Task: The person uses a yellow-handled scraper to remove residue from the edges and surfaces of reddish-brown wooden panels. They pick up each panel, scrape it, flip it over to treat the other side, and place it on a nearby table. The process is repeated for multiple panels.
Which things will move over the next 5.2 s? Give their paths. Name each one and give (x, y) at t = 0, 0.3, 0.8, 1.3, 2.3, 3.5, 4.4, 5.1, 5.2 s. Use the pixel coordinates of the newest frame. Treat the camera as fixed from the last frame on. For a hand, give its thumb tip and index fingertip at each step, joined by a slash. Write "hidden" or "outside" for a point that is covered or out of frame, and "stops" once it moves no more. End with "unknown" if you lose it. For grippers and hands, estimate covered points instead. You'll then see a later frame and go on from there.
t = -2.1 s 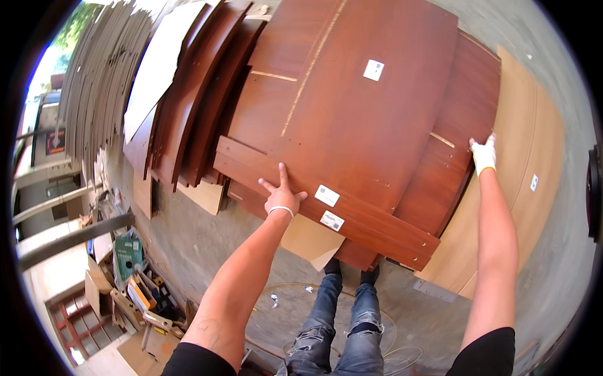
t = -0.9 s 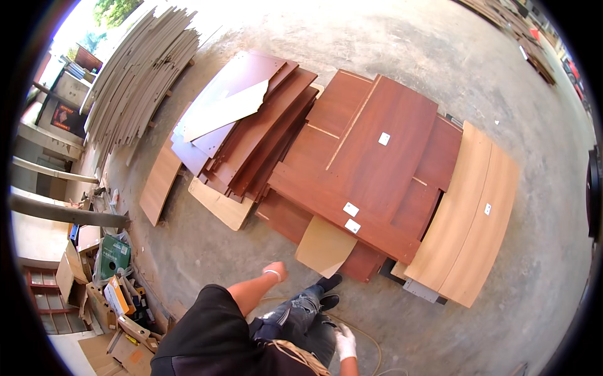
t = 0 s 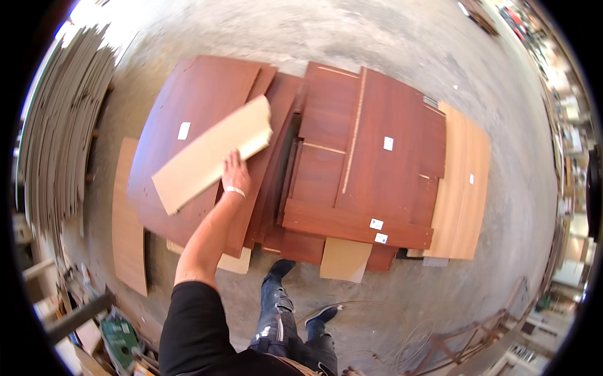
tan corrugated cardboard strip: (213, 153) (381, 188) (388, 184) (393, 208) (385, 168) (394, 167) stops
yellow-handled air gun with hose: hidden hidden (279, 348) (279, 348) (279, 348) (280, 358) (414, 370) (384, 353) (372, 360)
left hand: (243, 169)/(241, 157) (365, 192)/(378, 187) (362, 178)/(369, 167) (364, 244)/(379, 226) (363, 178)/(372, 184) outside/(410, 375) unknown
right hand: (350, 369)/(348, 365) (333, 361)/(334, 355) (297, 366)/(294, 362) (285, 348)/(285, 343) (283, 336)/(283, 332) (295, 353)/(295, 353) outside outside outside/(340, 375)

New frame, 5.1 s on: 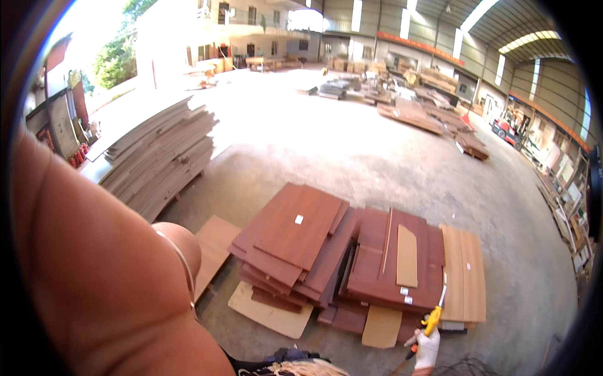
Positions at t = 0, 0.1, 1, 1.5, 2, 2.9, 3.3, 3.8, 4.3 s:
yellow-handled air gun with hose: (433, 319) (425, 324) (361, 356) (353, 345) (344, 306) (331, 290) (356, 254) (327, 237) (332, 284)
reddish-brown wooden panel with white label: (299, 224) (299, 224) (299, 224) (299, 224) (305, 227) (299, 247) (299, 250) (302, 253) (304, 258)
left hand: (371, 324)/(415, 276) (323, 297)/(348, 243) (306, 307)/(316, 293) (282, 272)/(280, 267) (310, 280)/(311, 283) (279, 313)/(285, 320) (273, 317)/(278, 322) (286, 321)/(288, 326) (263, 286)/(252, 286)
right hand: (426, 335)/(433, 320) (407, 335)/(411, 322) (358, 367)/(358, 365) (353, 357)/(354, 357) (343, 317)/(345, 319) (334, 299)/(337, 305) (357, 263)/(358, 266) (326, 246)/(330, 251) (327, 296)/(325, 295)

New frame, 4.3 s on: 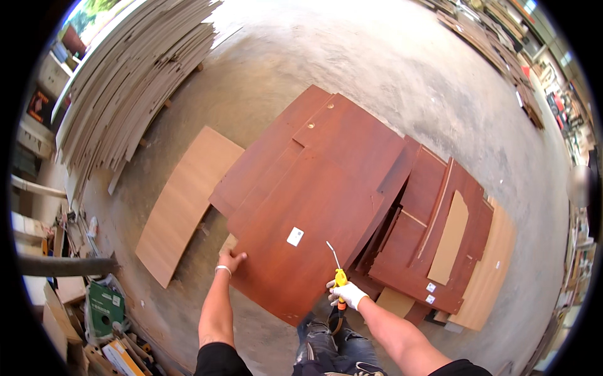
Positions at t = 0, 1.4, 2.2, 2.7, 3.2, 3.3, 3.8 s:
yellow-handled air gun with hose: (340, 277) (400, 284) (369, 223) (374, 247) (383, 163) (378, 144) (308, 181)
reddish-brown wooden panel with white label: (307, 221) (285, 219) (281, 211) (279, 197) (247, 156) (239, 166) (204, 249)
left hand: (245, 258)/(232, 253) (217, 282)/(204, 283) (275, 205)/(269, 188) (261, 202)/(248, 200) (177, 234)/(179, 215) (171, 238)/(177, 220) (196, 274)/(195, 257)
right hand: (329, 290)/(327, 287) (387, 296)/(386, 292) (367, 246)/(365, 252) (365, 261)/(365, 264) (363, 177)/(369, 165) (354, 163)/(366, 150) (300, 205)/(296, 166)

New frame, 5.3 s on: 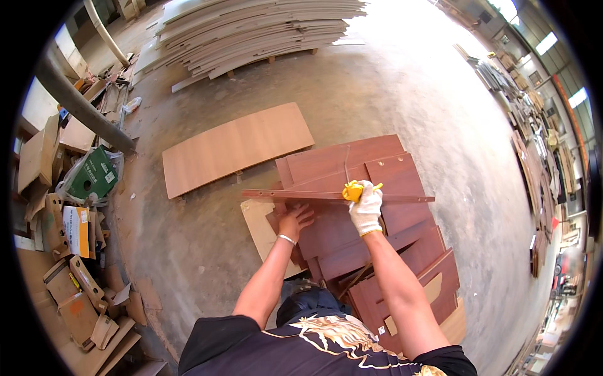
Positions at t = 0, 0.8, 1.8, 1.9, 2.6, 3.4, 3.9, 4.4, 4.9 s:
yellow-handled air gun with hose: (352, 191) (453, 280) (336, 299) (343, 298) (395, 247) (349, 268) (355, 278) (360, 282) (362, 290)
reddish-brown wooden panel with white label: (330, 199) (347, 197) (316, 226) (323, 225) (335, 210) (338, 211) (331, 168) (344, 183) (347, 204)
left hand: (294, 205)/(301, 203) (349, 196)/(345, 188) (294, 231)/(285, 225) (298, 230)/(290, 224) (326, 200)/(320, 189) (291, 215)/(286, 202) (361, 171)/(360, 167) (347, 162)/(349, 152) (305, 200)/(303, 190)
right hand: (352, 198)/(359, 182) (441, 275)/(443, 275) (331, 309)/(328, 307) (333, 307)/(330, 306) (386, 253)/(382, 261) (349, 276)/(347, 275) (352, 286)/(349, 285) (355, 289)/(353, 288) (356, 296)/(353, 296)

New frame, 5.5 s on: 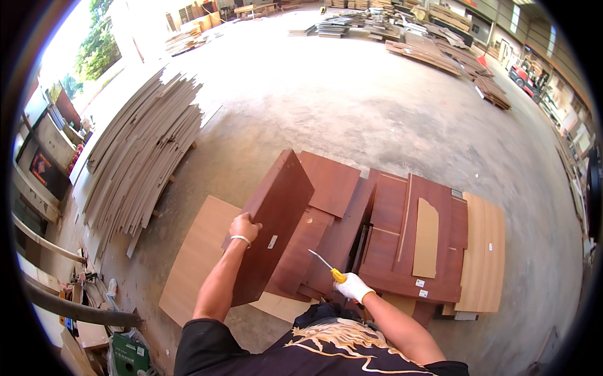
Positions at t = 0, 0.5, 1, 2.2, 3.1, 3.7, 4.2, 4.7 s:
yellow-handled air gun with hose: (338, 275) (337, 284) (312, 291) (271, 292) (291, 251) (264, 255) (268, 273) (303, 276)
reddish-brown wooden panel with white label: (271, 226) (244, 200) (241, 203) (248, 194) (222, 198) (230, 201) (232, 196) (248, 187)
left hand: (260, 224)/(252, 220) (229, 237)/(222, 231) (226, 237)/(223, 235) (225, 222)/(222, 220) (211, 236)/(208, 235) (218, 237)/(215, 233) (219, 228)/(218, 219) (251, 192)/(245, 183)
right hand: (335, 282)/(337, 284) (335, 291)/(336, 292) (318, 296)/(323, 296) (278, 297)/(282, 298) (294, 260)/(297, 265) (259, 264)/(265, 266) (277, 277)/(282, 276) (303, 286)/(308, 286)

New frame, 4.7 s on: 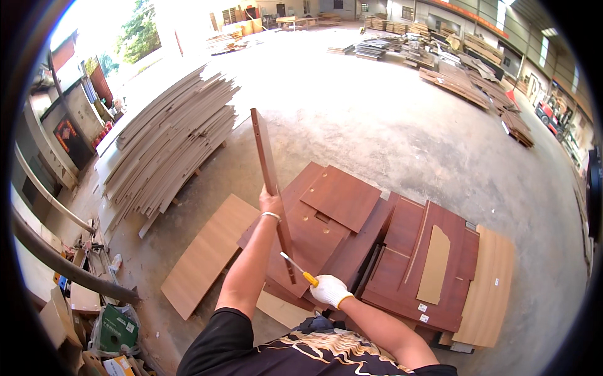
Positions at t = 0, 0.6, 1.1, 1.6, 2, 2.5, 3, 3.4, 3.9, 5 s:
yellow-handled air gun with hose: (310, 278) (324, 255) (314, 203) (349, 278) (344, 266) (330, 265) (300, 257) (325, 276) (317, 314) outside
reddish-brown wooden panel with white label: (271, 188) (266, 184) (293, 185) (268, 184) (245, 199) (239, 201) (237, 200) (242, 199) (239, 212) outside
left hand: (273, 193)/(268, 184) (300, 203)/(272, 193) (331, 201)/(302, 200) (304, 196)/(277, 193) (274, 198)/(250, 203) (260, 196)/(238, 204) (264, 197)/(240, 203) (263, 198)/(243, 198) (238, 225)/(233, 221) outside
right hand: (309, 288)/(313, 289) (321, 258)/(327, 263) (320, 216)/(333, 216) (350, 285)/(360, 285) (341, 273)/(348, 279) (327, 270)/(331, 274) (295, 261)/(301, 264) (317, 281)/(322, 285) (316, 321)/(317, 319) outside

